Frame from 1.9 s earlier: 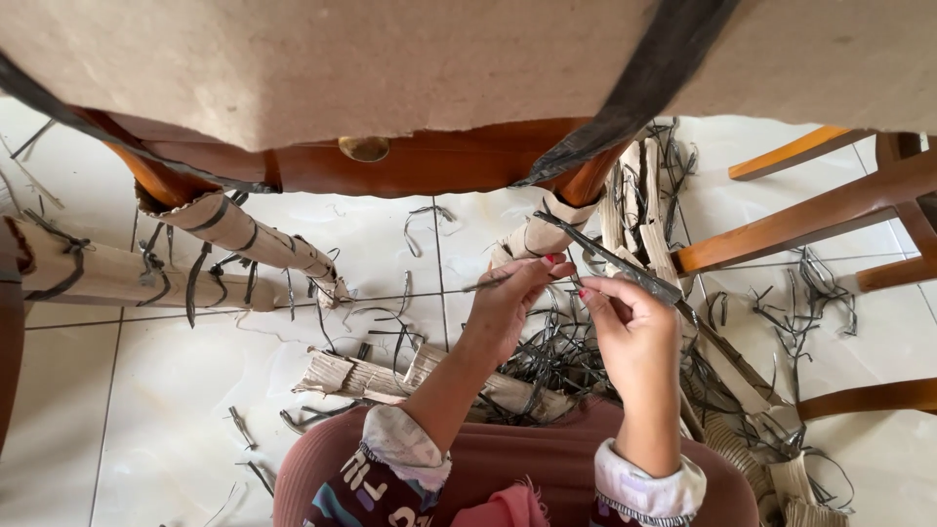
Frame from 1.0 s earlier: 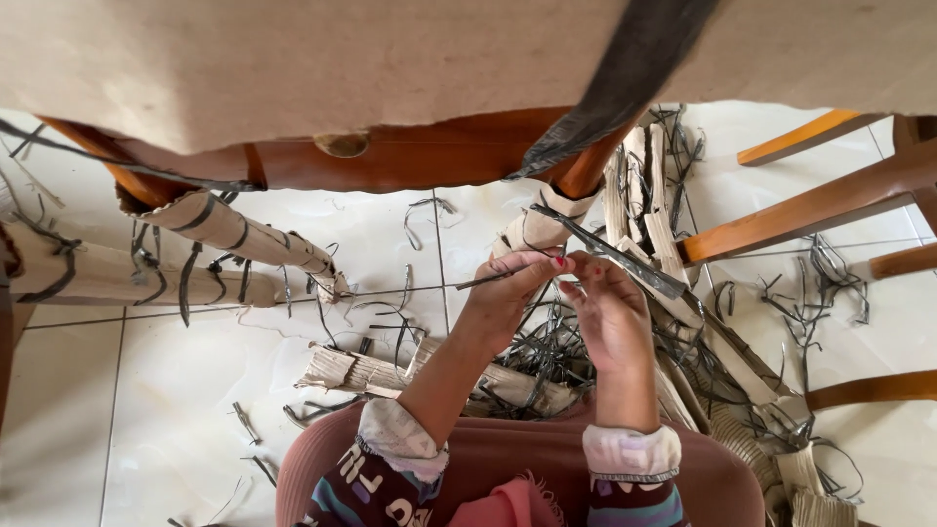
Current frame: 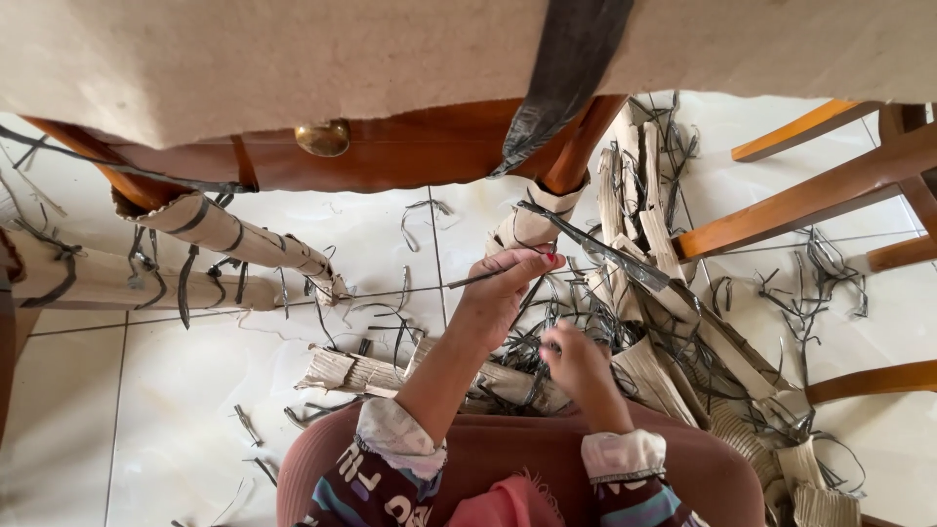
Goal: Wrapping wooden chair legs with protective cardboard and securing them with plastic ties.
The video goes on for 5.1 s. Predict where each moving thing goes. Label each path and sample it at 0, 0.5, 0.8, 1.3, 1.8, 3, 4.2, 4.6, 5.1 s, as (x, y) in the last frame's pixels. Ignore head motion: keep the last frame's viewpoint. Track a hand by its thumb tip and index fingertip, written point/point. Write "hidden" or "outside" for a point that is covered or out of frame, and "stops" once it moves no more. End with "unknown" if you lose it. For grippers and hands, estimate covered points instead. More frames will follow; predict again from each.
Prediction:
left hand: (559, 253)/(554, 257) (552, 250)/(551, 259) (552, 252)/(552, 265) (554, 252)/(551, 267) (548, 253)/(548, 264) (545, 265)/(538, 279) (538, 254)/(539, 267) (539, 252)/(537, 267) (540, 253)/(534, 273)
right hand: (544, 352)/(544, 343) (557, 267)/(545, 269) (549, 270)/(544, 278) (563, 255)/(553, 274) (559, 269)/(553, 270) (562, 246)/(560, 278) (558, 262)/(564, 271) (569, 247)/(555, 262) (559, 255)/(559, 267)

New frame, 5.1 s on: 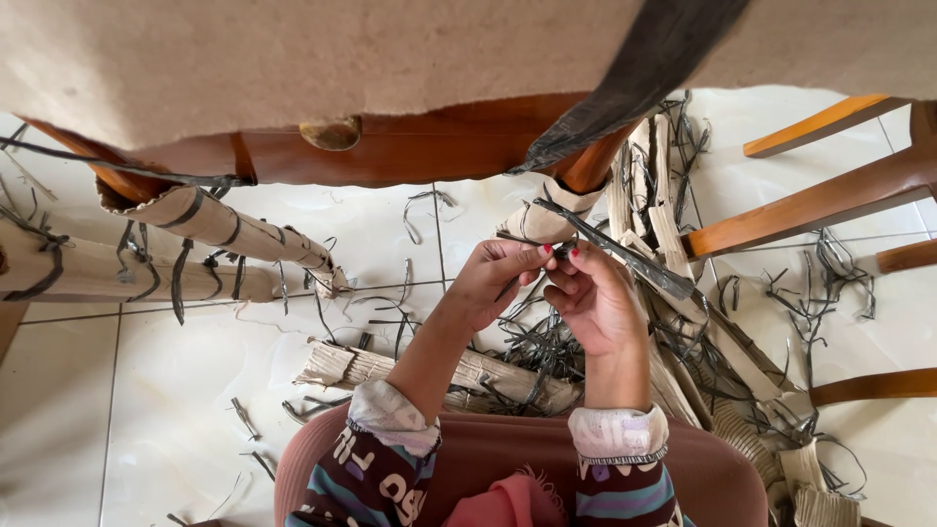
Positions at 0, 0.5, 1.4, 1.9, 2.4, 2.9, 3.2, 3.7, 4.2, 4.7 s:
left hand: (554, 249)/(547, 270) (546, 245)/(546, 264) (471, 208)/(464, 227) (548, 278)/(519, 255) (555, 241)/(546, 241) (552, 238)/(548, 238) (549, 236)/(542, 243) (496, 204)/(495, 203) (527, 237)/(533, 248) (527, 260)/(537, 260)
right hand: (573, 251)/(573, 264) (600, 264)/(602, 268) (586, 264)/(576, 275) (594, 266)/(585, 276) (558, 284)/(548, 293) (556, 284)/(547, 291) (560, 285)/(550, 293) (560, 281)/(554, 293) (579, 228)/(582, 241) (566, 231)/(563, 248)

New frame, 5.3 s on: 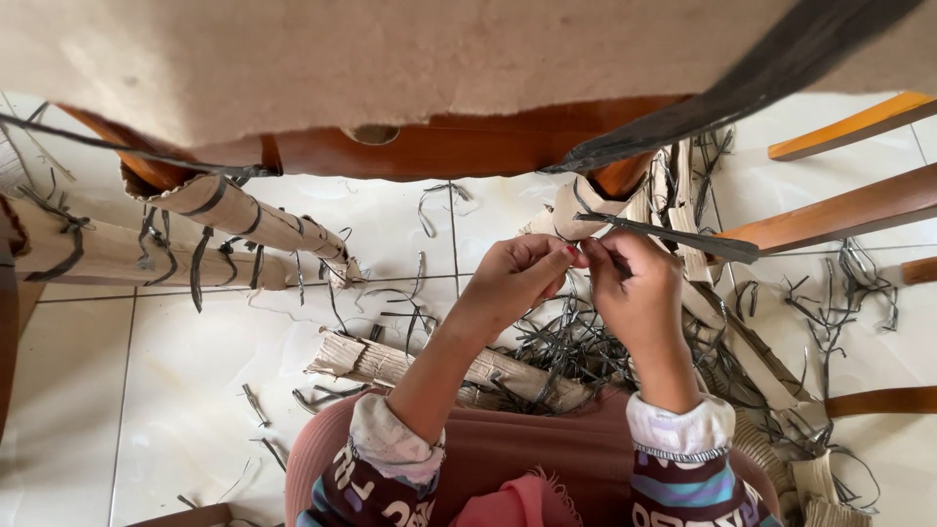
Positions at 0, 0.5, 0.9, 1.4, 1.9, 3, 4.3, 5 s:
left hand: (566, 252)/(574, 270) (580, 260)/(582, 254) (586, 259)/(585, 255) (579, 271)/(576, 255) (560, 267)/(579, 251) (561, 264)/(562, 265) (513, 357)/(492, 317) (551, 451)/(542, 454)
right hand: (583, 241)/(582, 261) (597, 294)/(586, 309) (594, 297)/(589, 299) (598, 251)/(576, 265) (563, 260)/(569, 261) (589, 257)/(592, 248) (659, 383)/(661, 378) (595, 345)/(582, 319)

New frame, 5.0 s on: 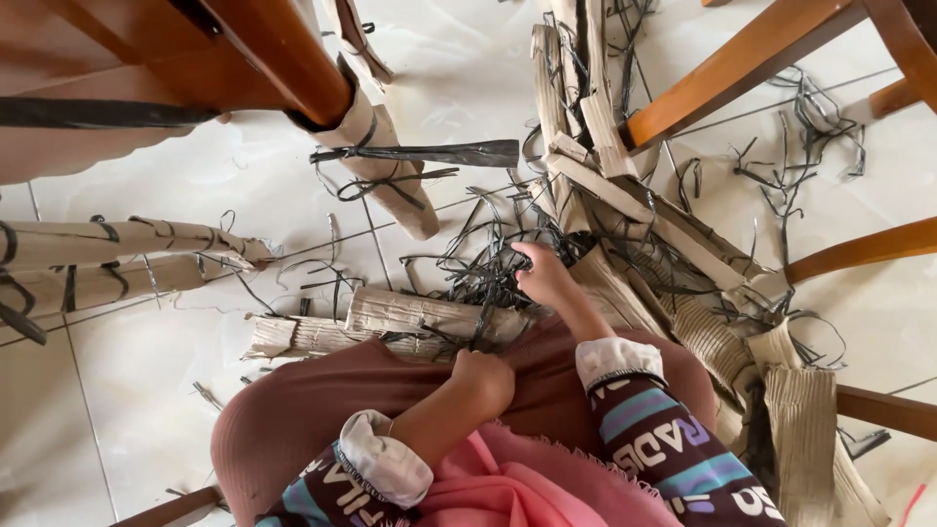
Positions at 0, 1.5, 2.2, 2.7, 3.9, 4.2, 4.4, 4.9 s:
dark gray plastic tie: (518, 263) (660, 311) (544, 308) (371, 158) (350, 220) (363, 210) (390, 205) (382, 222)
left hand: (499, 384)/(495, 387) (612, 396)/(610, 380) (386, 242)/(381, 234) (385, 178)/(390, 156) (342, 197)/(337, 188) (352, 221)/(351, 217) (361, 215)/(358, 207) (363, 217)/(373, 216)
right hand: (521, 274)/(507, 249) (673, 322)/(667, 315) (562, 243)/(557, 258) (419, 173)/(413, 180) (360, 202)/(380, 181) (384, 205)/(414, 229) (409, 217)/(414, 227) (359, 247)/(359, 252)

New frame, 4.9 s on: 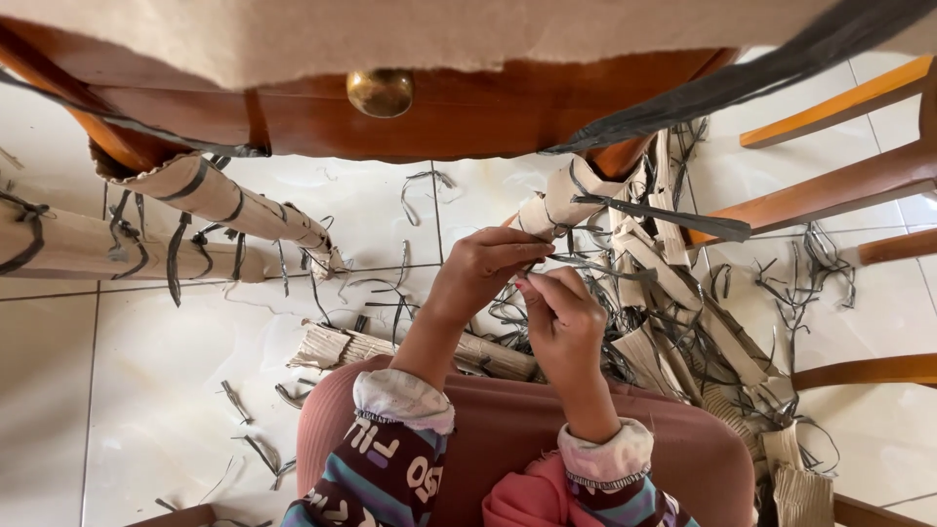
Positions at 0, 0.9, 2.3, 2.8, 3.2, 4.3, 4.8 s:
dark gray plastic tie: (556, 259) (528, 260) (522, 248) (526, 232) (538, 243) (543, 242) (524, 249)
left hand: (536, 251)/(554, 252) (531, 269)/(537, 267) (472, 185)/(481, 204) (477, 183)/(480, 199) (525, 250)/(523, 246) (526, 225)/(527, 228) (537, 243)/(527, 237)
right hand: (525, 277)/(522, 281) (538, 265)/(530, 259) (542, 279)/(523, 281) (582, 236)/(565, 238) (548, 275)/(549, 259) (571, 282)/(581, 310) (500, 292)/(500, 286)

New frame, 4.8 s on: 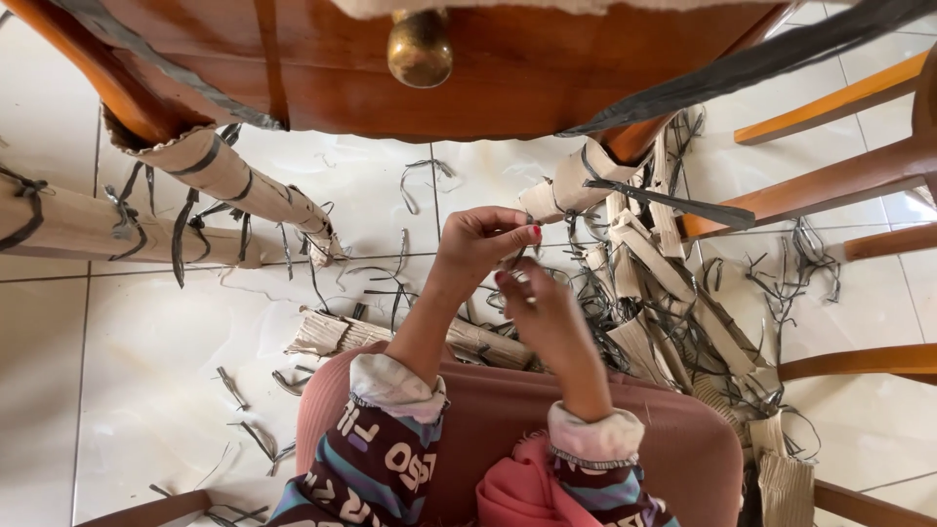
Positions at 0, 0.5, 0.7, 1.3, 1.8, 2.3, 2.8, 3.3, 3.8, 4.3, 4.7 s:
dark gray plastic tie: hidden hidden hidden hidden hidden hidden hidden hidden (484, 294) (508, 281) (488, 252)
left hand: (540, 233)/(530, 227) (532, 231)/(530, 225) (530, 231)/(528, 225) (523, 233)/(522, 239) (523, 238)/(526, 218) (515, 226)/(522, 223) (513, 216)/(519, 216) (494, 236)/(484, 228) (463, 284)/(493, 296) (511, 282)/(504, 286) (450, 224)/(454, 241)
right hand: (502, 281)/(502, 275) (564, 247)/(556, 246) (529, 235)/(528, 233) (538, 238)/(535, 238) (535, 237)/(554, 230) (528, 245)/(538, 237) (565, 239)/(565, 257) (577, 295)/(579, 287) (488, 302)/(490, 297) (512, 282)/(508, 284) (532, 283)/(525, 287)

